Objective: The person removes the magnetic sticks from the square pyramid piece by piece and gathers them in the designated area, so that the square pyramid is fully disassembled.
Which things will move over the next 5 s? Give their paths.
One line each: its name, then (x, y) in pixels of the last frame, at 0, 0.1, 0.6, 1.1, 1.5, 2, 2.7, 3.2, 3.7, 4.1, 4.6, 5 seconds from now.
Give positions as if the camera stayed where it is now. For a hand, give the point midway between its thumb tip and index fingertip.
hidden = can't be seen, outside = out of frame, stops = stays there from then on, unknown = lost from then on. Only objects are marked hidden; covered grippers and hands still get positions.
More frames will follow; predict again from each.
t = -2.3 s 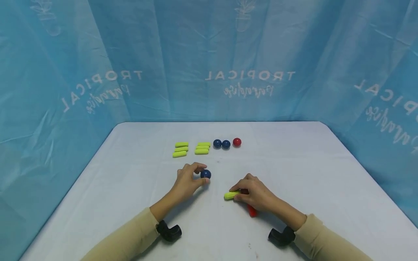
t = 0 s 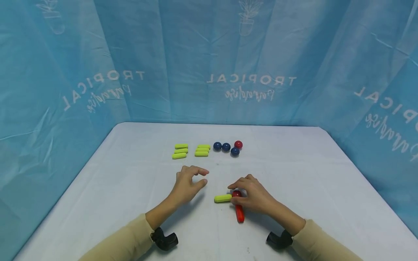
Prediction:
yellow magnetic stick: (223, 198) (223, 199) (225, 196) (225, 196) (208, 190) (182, 166) (182, 159) stops
red magnetic stick: (240, 212) (240, 212) (241, 212) (241, 212) (241, 212) (241, 212) (231, 210) (227, 207) (225, 200) stops
left hand: (203, 176) (205, 182) (213, 193) (221, 195) (205, 189) (179, 164) (176, 158) (176, 158) (179, 158) (208, 189) (222, 198) (223, 198)
right hand: (225, 194) (227, 194) (231, 195) (231, 195) (232, 195) (231, 195) (230, 196) (231, 197) stops

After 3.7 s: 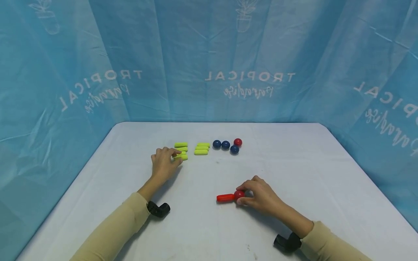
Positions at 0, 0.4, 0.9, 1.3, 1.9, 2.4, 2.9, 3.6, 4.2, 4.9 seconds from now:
red magnetic stick: (225, 198) (225, 197) (225, 196) (225, 196) (200, 169) (201, 156) stops
red magnetic ball: (240, 195) (240, 195) (240, 195) (240, 195) (239, 196) (240, 196) (240, 195) (240, 195) (243, 168) (246, 148)
left hand: (179, 157) (208, 187) (222, 196) (223, 196) (197, 169) (197, 155) (197, 155) (206, 199) (207, 219) (206, 219)
right hand: (232, 196) (232, 196) (233, 196) (233, 196) (233, 196) (233, 195) (233, 196) (233, 195) (236, 168) (241, 148)

